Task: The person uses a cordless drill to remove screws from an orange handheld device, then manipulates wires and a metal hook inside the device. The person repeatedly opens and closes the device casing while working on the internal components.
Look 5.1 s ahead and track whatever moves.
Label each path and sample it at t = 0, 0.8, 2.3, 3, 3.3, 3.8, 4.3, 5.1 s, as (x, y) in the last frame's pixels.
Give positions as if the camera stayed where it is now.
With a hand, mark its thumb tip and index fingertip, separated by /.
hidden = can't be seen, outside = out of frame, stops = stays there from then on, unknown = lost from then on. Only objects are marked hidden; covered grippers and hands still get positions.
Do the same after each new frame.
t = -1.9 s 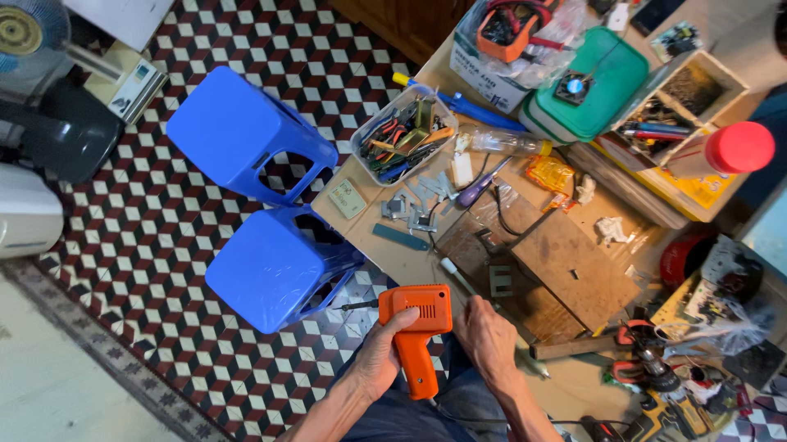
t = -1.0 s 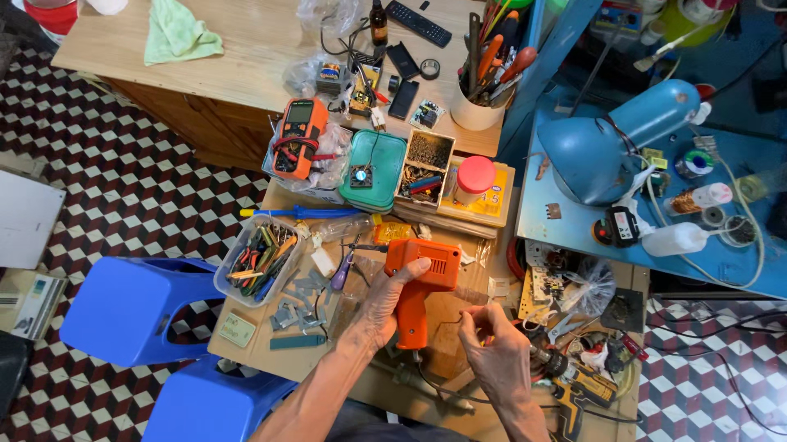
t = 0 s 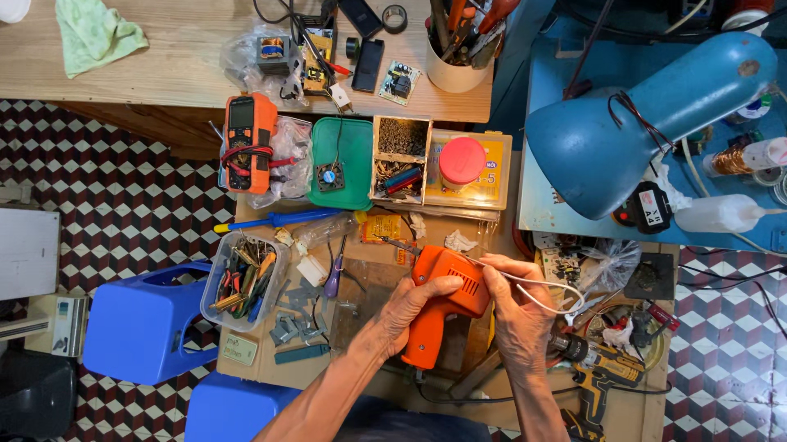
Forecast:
orange soldering gun: (443, 291) (445, 300) (436, 287) (437, 287) (444, 277) (455, 265) (460, 252) (457, 255)
looped metal wire hook: (536, 286) (540, 310) (524, 288) (519, 304) (534, 282) (545, 264) (538, 255) (552, 263)
left hand: (454, 282)/(464, 268) (457, 287)/(466, 275) (440, 287)/(442, 263) (441, 281)/(446, 266) (451, 274)/(454, 257) (459, 255)/(465, 248) (465, 244)/(469, 232) (457, 248)/(462, 237)
right hand: (488, 272)/(493, 264) (492, 289)/(494, 287) (492, 279)/(497, 270) (488, 281)/(492, 272) (499, 264)/(503, 255) (511, 250)/(516, 242) (512, 240)/(516, 228) (517, 246)/(522, 237)

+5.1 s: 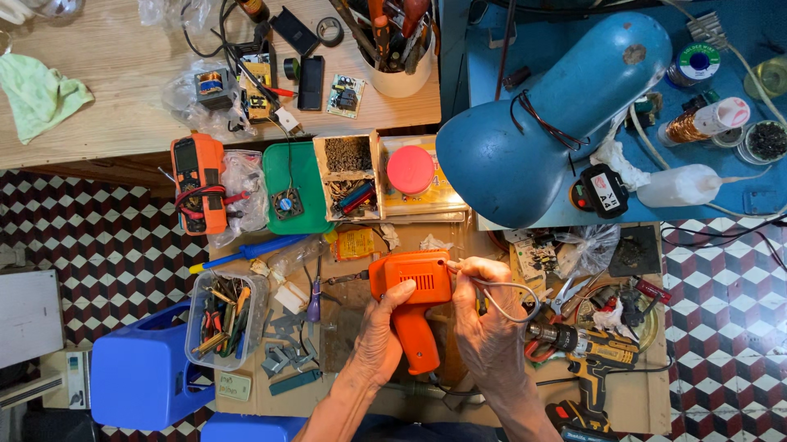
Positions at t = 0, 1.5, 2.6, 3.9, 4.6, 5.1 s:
orange soldering gun: (412, 291) (416, 295) (418, 294) (417, 297) (407, 292) (365, 332)
looped metal wire hook: (500, 293) (487, 304) (494, 289) (489, 293) (528, 303) (452, 326)
left hand: (407, 286)/(418, 268) (419, 292)/(423, 272) (411, 289)/(424, 276) (414, 290)/(425, 274) (396, 283)/(413, 273) (347, 333)/(362, 309)
right hand: (464, 279)/(467, 269) (458, 286)/(464, 275) (464, 277)/(469, 267) (462, 283)/(466, 273) (483, 289)/(487, 280) (466, 351)/(462, 341)

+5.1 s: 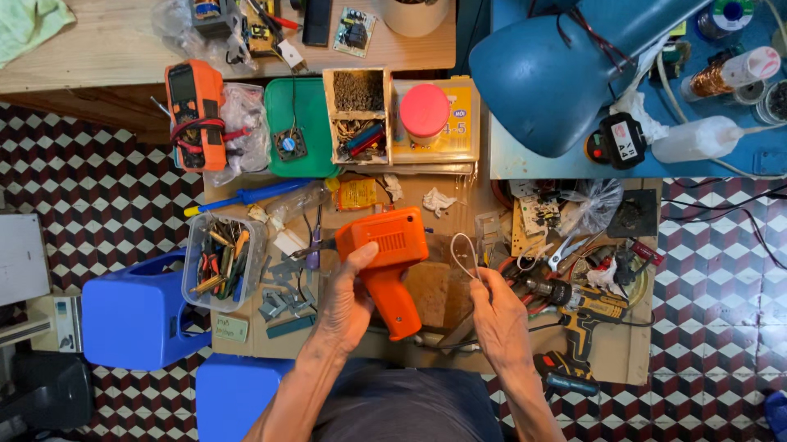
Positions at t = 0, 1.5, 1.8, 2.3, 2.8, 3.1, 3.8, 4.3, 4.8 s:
orange soldering gun: (384, 253) (396, 294) (386, 291) (380, 294) (404, 297) (407, 286) (396, 290) (401, 288) (401, 285)
crumpled white tissue: (438, 201) (472, 256) (449, 300) (448, 313) (481, 299) (485, 298) (438, 264) (414, 275) (414, 272)
left hand: (368, 249)/(380, 232) (343, 243)/(418, 258) (371, 252)/(426, 275) (346, 252)/(437, 226) (350, 297)/(404, 258) (389, 295)/(402, 270) (379, 311)/(395, 280) (396, 319)/(400, 280) (404, 311)/(406, 270)
right hand: (480, 282)/(474, 275) (458, 281)/(470, 259) (438, 337)/(444, 318) (435, 338)/(437, 327) (468, 324)/(475, 316) (468, 321)/(475, 311) (419, 300)/(422, 278) (402, 304)/(404, 291) (404, 293)/(407, 286)

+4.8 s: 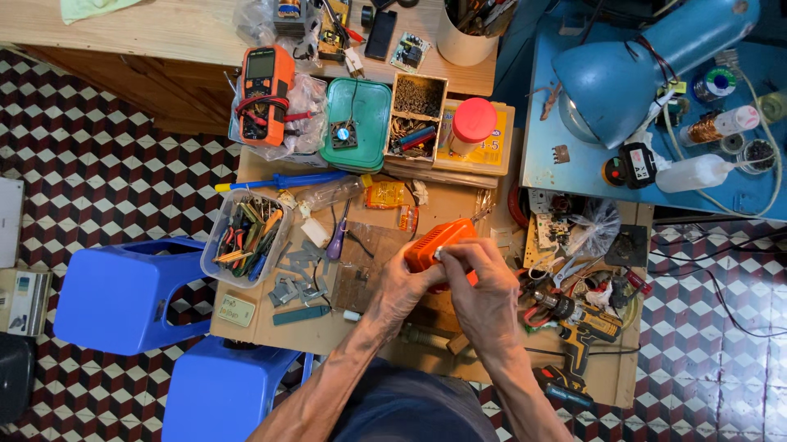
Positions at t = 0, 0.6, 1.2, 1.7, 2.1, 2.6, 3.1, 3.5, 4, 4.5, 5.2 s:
orange soldering gun: (440, 252) (456, 266) (457, 270) (463, 288) (462, 265) (456, 270) (448, 255) (450, 259) (448, 258) (427, 261) (427, 263)
crumpled white tissue: (440, 254) (516, 238) (506, 249) (477, 234) (488, 247) (462, 228) (500, 280) (478, 249) (440, 261) (495, 219) (497, 206)
left hand: (449, 268)/(440, 245) (444, 265)/(444, 252) (437, 271)/(445, 255) (455, 298)/(453, 268) (447, 269)/(448, 253) (447, 274)/(448, 257) (419, 255)/(435, 246) (426, 260)/(443, 251) (435, 274)/(445, 258) (413, 278)/(410, 255) (406, 286)/(411, 250)
right hand: (452, 250)/(455, 244) (521, 240)/(522, 241) (514, 253)/(515, 247) (486, 237)/(488, 229) (494, 257)/(490, 249) (470, 232)/(471, 230) (504, 287)/(503, 284) (483, 256)/(489, 248) (454, 266)/(457, 254) (502, 225)/(505, 215) (445, 294)/(475, 263)

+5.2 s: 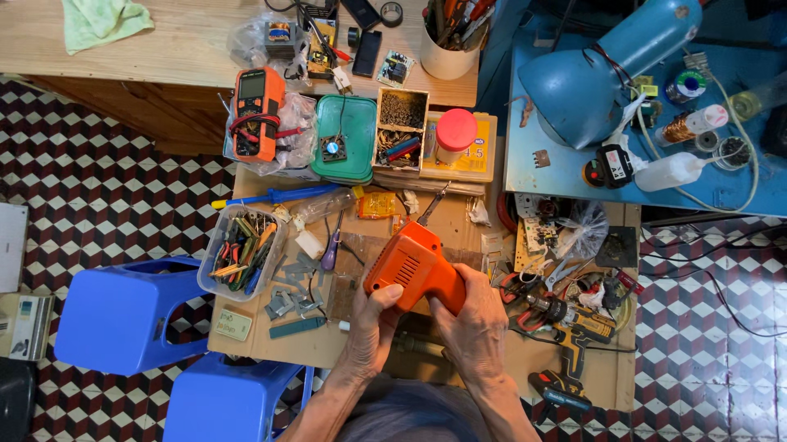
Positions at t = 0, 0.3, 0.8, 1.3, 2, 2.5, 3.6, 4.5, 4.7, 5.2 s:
orange soldering gun: (414, 269) (417, 269) (417, 293) (418, 301) (419, 301) (421, 301) (534, 283) (523, 287) (520, 288) (512, 289)
left hand: (393, 290)/(399, 257) (398, 292)/(402, 256) (405, 315)/(401, 270) (410, 325)/(404, 278) (410, 321)/(408, 278) (413, 317)/(408, 280) (387, 272)/(387, 274) stops
right hand: (434, 299)/(461, 267) (435, 300)/(464, 266) (448, 315)/(472, 281) (452, 323)/(469, 289) (451, 323)/(467, 288) (453, 322)/(469, 285) (532, 285)/(496, 279) (513, 289)/(485, 284) (507, 291)/(481, 286) (499, 294)/(473, 289)

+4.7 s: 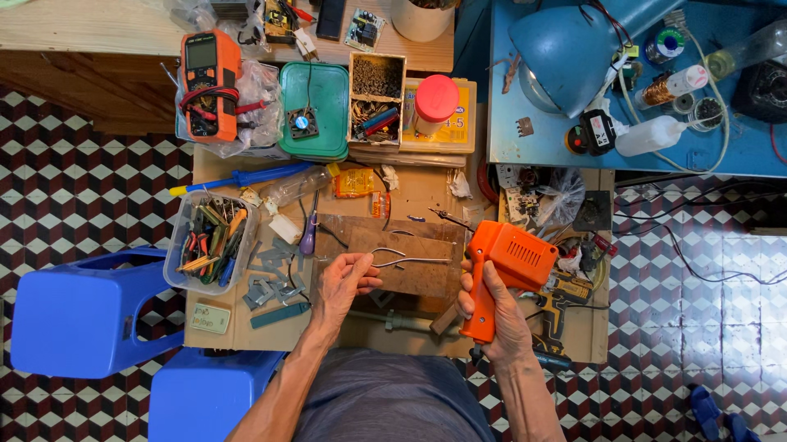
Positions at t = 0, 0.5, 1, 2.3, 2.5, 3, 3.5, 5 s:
orange soldering gun: (505, 264) (498, 265) (488, 272) (472, 276) (473, 276) (491, 273) (506, 269) (507, 264)
left hand: (366, 257)/(368, 260) (364, 258)/(368, 261) (363, 259)/(367, 263) (365, 259)/(369, 262) (366, 259)/(370, 261) (461, 264)/(468, 259) (474, 288)/(469, 283) (476, 309)/(470, 282)
right hand: (493, 268)/(466, 264) (485, 272)/(457, 268) (475, 278)/(451, 276) (448, 290)/(434, 288) (454, 286)/(438, 283) (500, 277)/(459, 281) (518, 275)/(468, 269) (516, 274)/(483, 249)

